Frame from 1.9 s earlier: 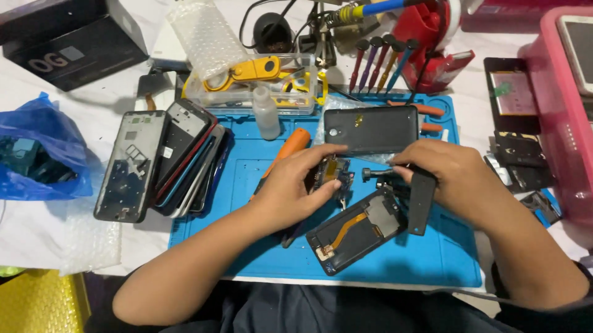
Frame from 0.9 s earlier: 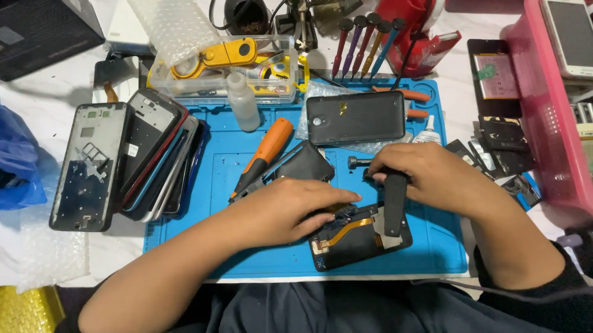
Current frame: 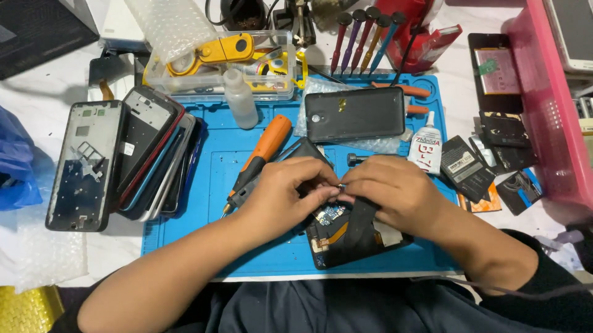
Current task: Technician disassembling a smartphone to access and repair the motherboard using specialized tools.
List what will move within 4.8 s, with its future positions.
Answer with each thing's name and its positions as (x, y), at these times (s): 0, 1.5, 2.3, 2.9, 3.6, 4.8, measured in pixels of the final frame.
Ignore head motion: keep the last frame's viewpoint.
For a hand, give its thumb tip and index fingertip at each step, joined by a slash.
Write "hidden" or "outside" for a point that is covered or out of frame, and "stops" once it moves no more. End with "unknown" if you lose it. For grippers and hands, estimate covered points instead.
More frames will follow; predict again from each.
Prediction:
black-handled flat pry tool: (360, 220) (371, 211) (375, 211) (375, 216) (377, 219) (377, 222)
left hand: (337, 189)/(338, 184) (336, 190)/(345, 187) (340, 200)/(345, 195) (338, 196)/(343, 192) (340, 195)/(345, 193) (333, 192)/(337, 197)
right hand: (340, 194)/(343, 192) (359, 196)/(356, 182) (361, 198)/(358, 186) (362, 200)/(359, 187) (362, 202)/(360, 188) (362, 206)/(359, 190)

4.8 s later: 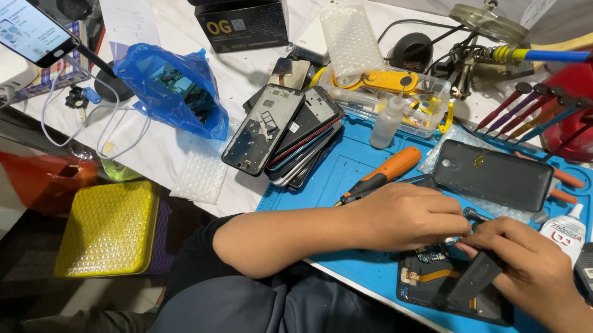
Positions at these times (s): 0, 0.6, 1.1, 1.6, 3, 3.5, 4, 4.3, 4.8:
blue phone motherboard: (432, 251) (432, 251) (432, 244) (432, 244) (436, 243) (425, 246) (437, 238) (448, 215) (452, 216)
black-handled flat pry tool: (474, 278) (475, 281) (474, 278) (480, 275) (522, 266) (577, 255) (562, 250) (558, 247) (543, 257)
left hand: (455, 226)/(458, 232) (458, 229)/(457, 233) (420, 147)/(417, 159) (242, 28)/(247, 30) (446, 260)/(474, 251) (430, 242)/(459, 240) (447, 223)/(450, 228) (452, 206)/(455, 202) (454, 205)/(460, 203)
right hand: (463, 257)/(465, 240) (464, 258)/(467, 241) (464, 254)/(463, 240) (467, 255)/(468, 242) (505, 230)/(491, 221) (545, 232)/(488, 201) (528, 224)/(490, 202) (519, 217)/(489, 206) (499, 223)/(496, 251)

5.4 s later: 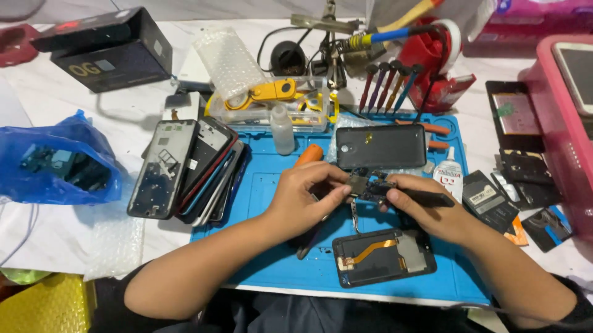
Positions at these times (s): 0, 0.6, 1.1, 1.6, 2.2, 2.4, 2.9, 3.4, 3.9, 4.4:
blue phone motherboard: (369, 184) (369, 193) (373, 187) (373, 189) (378, 203) (377, 207) (375, 218) (365, 188) stops
black-handled flat pry tool: (419, 197) (406, 199) (407, 200) (398, 206) (410, 223) (408, 225) (402, 230) (417, 190) stops
left hand: (349, 187)/(350, 180) (349, 195)/(352, 189) (346, 195)/(349, 185) (345, 197)/(353, 187) (345, 196)/(353, 193) (343, 194)/(349, 210) (351, 208)/(347, 231) (346, 190)/(346, 205) (349, 192)/(353, 210) (344, 183)/(349, 207)
right hand: (387, 188)/(385, 210) (383, 191)/(378, 204) (386, 196)/(382, 199) (379, 201)/(377, 196) (383, 210)/(383, 207) (382, 209)/(380, 207) (389, 213)/(383, 193) (396, 186)/(388, 178) (391, 191)/(385, 194) (390, 189)/(384, 194)

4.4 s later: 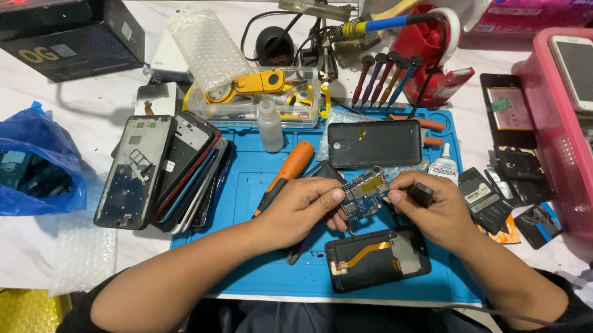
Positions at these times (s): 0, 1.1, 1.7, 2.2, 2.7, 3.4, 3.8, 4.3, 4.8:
blue phone motherboard: (365, 194) (67, 160) outside hidden hidden (51, 190) stops
phone screen assembly with orange flex cable: (377, 259) (377, 259) (377, 259) (377, 259) (389, 257) (347, 193) (342, 188) (343, 180) (348, 192)
black-handled flat pry tool: (420, 193) (430, 184) (427, 184) (419, 193) (429, 194) (433, 169) (435, 172) (439, 170) (454, 183)
left hand: (344, 188)/(349, 214) (30, 196)/(46, 222) outside (290, 243)/(280, 220) (376, 278)/(410, 247) (334, 199)/(374, 193) (333, 194)/(359, 170) (314, 169)/(374, 170) (316, 180)/(378, 184)
right hand: (392, 192)/(384, 197) (405, 187)/(400, 189) (403, 185)/(401, 187) (399, 194)/(388, 197) (408, 191)/(407, 195) (426, 164)/(401, 171) (440, 161)/(402, 169) (417, 173)/(418, 164) (413, 178)/(435, 170)

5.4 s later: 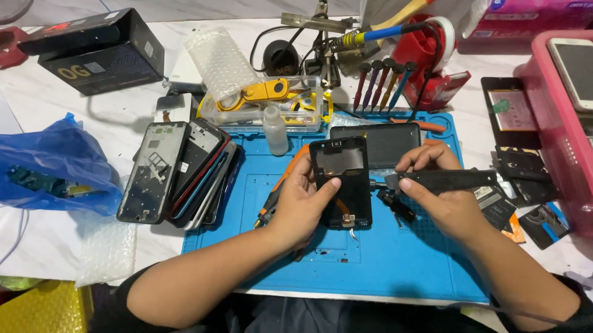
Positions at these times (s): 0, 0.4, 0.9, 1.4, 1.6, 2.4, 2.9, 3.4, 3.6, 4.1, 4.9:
phone screen assembly with orange flex cable: (342, 183) (345, 184) (346, 188) (351, 205) (348, 215) (353, 235) (353, 240) (359, 220) (357, 215) (352, 204) (343, 190)
black-handled flat pry tool: (441, 180) (441, 181) (443, 183) (436, 199) (446, 207) (440, 216) (443, 217) (441, 197) (443, 190) (438, 189) (376, 192)
left hand: (338, 179)/(333, 156) (339, 181)/(336, 156) (341, 185)/(338, 160) (349, 185)/(348, 161) (350, 187)/(357, 174) (367, 209)/(379, 195) (372, 209)/(389, 202) (361, 200)/(364, 189) (353, 191)/(360, 187) (341, 179)/(351, 174) (321, 165)/(336, 157)
right hand: (403, 178)/(420, 170) (402, 179)/(414, 168) (403, 178)/(413, 168) (399, 199)/(398, 184) (405, 207)/(406, 190) (409, 217)/(409, 201) (413, 217)/(408, 202) (405, 196)/(403, 184) (407, 190)/(405, 178) (403, 189)/(400, 177) (376, 210)/(371, 170)

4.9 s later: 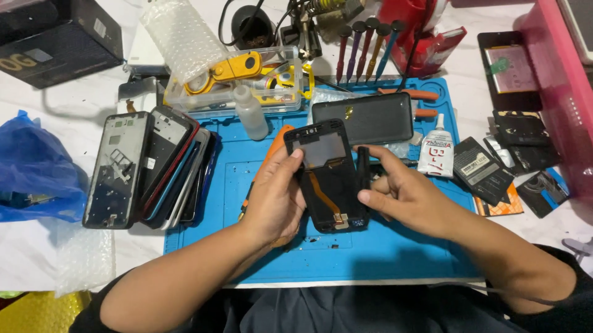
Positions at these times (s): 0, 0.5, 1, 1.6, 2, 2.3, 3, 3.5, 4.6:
phone screen assembly with orange flex cable: (327, 176) (337, 175) outside (456, 104) (350, 192) outside (72, 278) (119, 236) (139, 228)
black-handled flat pry tool: (363, 174) (360, 180) (356, 187) stops
silver and black phone frame with SIM trays: (118, 170) (118, 170) (118, 170) (118, 170) (118, 170) (118, 170) (115, 182) (102, 161) (83, 183)
black phone frame with silver plate and white sticker: (164, 150) (164, 150) (164, 150) (164, 150) (164, 150) (164, 150) (164, 150) (151, 140) (112, 163)
red-edged phone frame: (174, 167) (174, 167) (174, 167) (174, 167) (174, 167) (174, 167) (174, 167) (161, 157) (133, 161)
left hand: (299, 152)/(316, 141) (311, 164)/(327, 149) (300, 162)/(302, 183) (330, 185)/(331, 139) (339, 202)/(342, 173) (212, 322)/outside (106, 281)/(76, 227) (140, 245)/(113, 198) (158, 251)/(136, 198)
right hand: (362, 195)/(356, 152) (357, 193)/(362, 197) outside (455, 123)/(455, 91) (386, 195)/(381, 186) (401, 180)/(397, 177) (412, 171)/(407, 171) (405, 181)/(403, 180) (393, 199)/(390, 198)

